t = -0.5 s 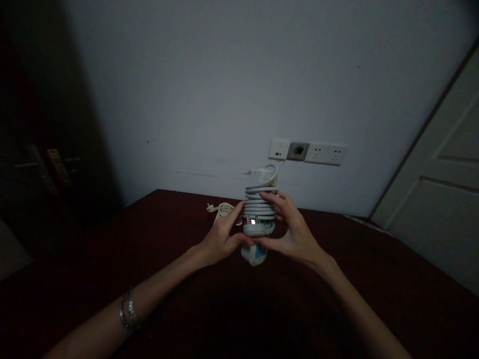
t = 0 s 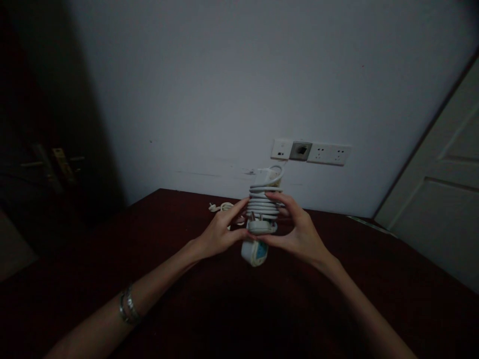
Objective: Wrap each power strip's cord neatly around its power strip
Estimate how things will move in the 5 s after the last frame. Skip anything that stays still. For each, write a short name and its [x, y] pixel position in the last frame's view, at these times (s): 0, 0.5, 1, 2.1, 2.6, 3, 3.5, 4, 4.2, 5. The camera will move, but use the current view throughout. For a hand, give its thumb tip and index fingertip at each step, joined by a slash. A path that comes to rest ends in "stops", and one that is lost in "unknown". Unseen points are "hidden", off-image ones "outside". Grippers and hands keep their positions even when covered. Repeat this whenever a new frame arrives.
white power strip with blue sockets and grey cord: [262, 215] [256, 223] [254, 213] [252, 210] [256, 215] [258, 219] [261, 215] [253, 226] [247, 232] [244, 232]
left hand: [252, 234]/[252, 198] [253, 218]/[246, 203] [265, 239]/[248, 198] [261, 240]/[243, 198] [260, 244]/[248, 200] [266, 262]/[253, 200] [261, 256]/[255, 199] [242, 230]/[257, 215] [230, 233]/[257, 225] [223, 211]/[236, 214]
right hand: [259, 238]/[266, 196] [260, 226]/[263, 194] [268, 234]/[269, 223] [263, 234]/[264, 221] [259, 240]/[268, 205] [257, 243]/[270, 206] [257, 235]/[266, 205] [281, 207]/[280, 194] [287, 220]/[280, 201] [272, 250]/[259, 228]

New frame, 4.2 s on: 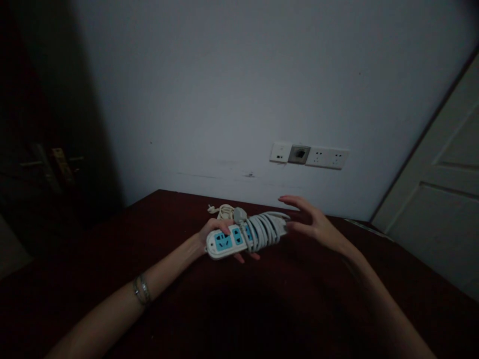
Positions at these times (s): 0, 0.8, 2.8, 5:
white power strip with blue sockets and grey cord: [247, 234] [244, 235] [356, 237] [355, 238]
left hand: [230, 236]/[257, 228] [223, 213]/[235, 216] [192, 213]/[194, 209] unknown
right hand: [287, 223]/[279, 204] [271, 253]/[258, 231] [348, 231]/[370, 232] [258, 229]/[255, 226]

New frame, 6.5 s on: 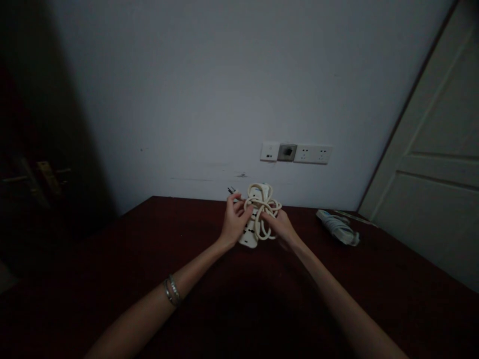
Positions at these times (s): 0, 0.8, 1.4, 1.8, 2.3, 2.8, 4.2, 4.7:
cream power strip with cream cord: [254, 218] [249, 222] [248, 219] [245, 217] [245, 215] [248, 216] [235, 223] [241, 225]
left hand: [250, 206]/[241, 197] [246, 205]/[239, 199] [252, 212]/[252, 215] [248, 215]/[249, 214] [246, 208]/[248, 214] [249, 208]/[251, 215] [237, 220]/[238, 223] [243, 222]/[245, 225]
right hand: [257, 212]/[258, 207] [259, 213]/[261, 210] [259, 217]/[258, 210] [275, 220]/[271, 222] [264, 229]/[258, 217] [259, 235]/[265, 233] [286, 204]/[282, 211] [279, 201]/[277, 210]

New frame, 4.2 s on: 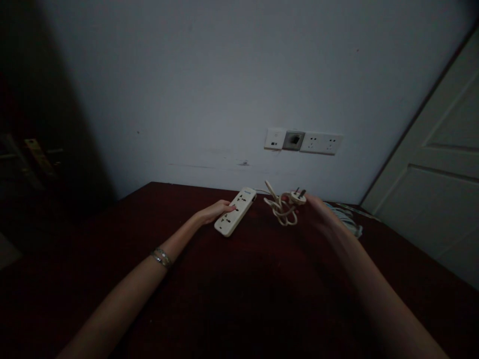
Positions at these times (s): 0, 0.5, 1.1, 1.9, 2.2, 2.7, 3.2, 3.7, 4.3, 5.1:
cream power strip with cream cord: [235, 211] [241, 214] [241, 217] [241, 216] [242, 216] [239, 219] [242, 223] [243, 223] [242, 219] [236, 219]
left hand: [237, 209]/[239, 212] [243, 211]/[245, 214] [238, 221]/[244, 213] [241, 224]/[248, 213] [239, 222]/[245, 211] [231, 181]/[233, 174] [282, 178]/[286, 162] [271, 184]/[294, 170] [275, 184]/[284, 177] [278, 185]/[278, 185]
right hand: [290, 193]/[286, 201] [284, 191]/[280, 200] [326, 172]/[310, 179] [377, 154]/[338, 159] [367, 156]/[332, 161] [355, 166]/[327, 169] [339, 173]/[324, 171] [324, 188]/[314, 175] [311, 204]/[303, 186] [311, 200]/[295, 186]

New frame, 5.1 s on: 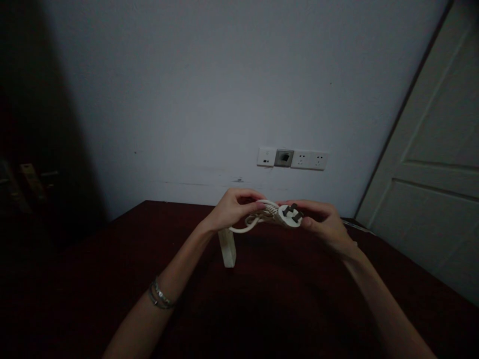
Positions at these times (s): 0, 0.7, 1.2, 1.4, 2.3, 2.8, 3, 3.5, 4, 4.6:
cream power strip with cream cord: [227, 242] [224, 241] [223, 243] [221, 244] [217, 248] [218, 249] [217, 248] [217, 250] [216, 256] [216, 262]
left hand: [267, 206]/[267, 206] [267, 202]/[271, 204] [269, 209]/[274, 205] [266, 215]/[273, 208] [257, 211]/[264, 212] [254, 201]/[262, 201] [252, 200]/[260, 198] [248, 200]/[258, 196] [244, 204]/[257, 199] [239, 186]/[242, 180]
right hand: [296, 223]/[282, 207] [283, 229]/[271, 204] [282, 224]/[273, 203] [280, 221]/[273, 200] [275, 231]/[268, 215] [278, 212]/[283, 207] [278, 211]/[279, 200] [275, 211]/[278, 203] [273, 217]/[278, 209] [280, 199]/[282, 199]

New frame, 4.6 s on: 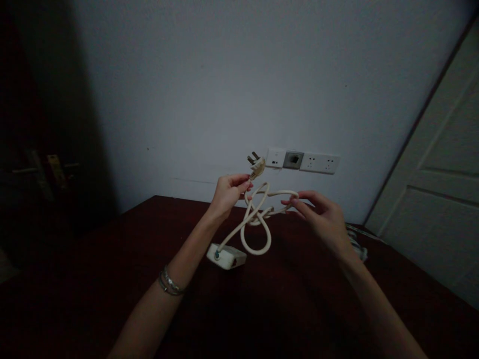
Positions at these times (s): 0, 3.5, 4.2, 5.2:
cream power strip with cream cord: [227, 256] [289, 301] [282, 299] [281, 304]
left hand: [251, 184]/[254, 179] [212, 118]/[213, 117] [259, 195]/[262, 193] [273, 217]/[275, 216]
right hand: [292, 200]/[294, 199] [270, 243]/[272, 250] [266, 255]/[270, 254] [275, 208]/[276, 208]

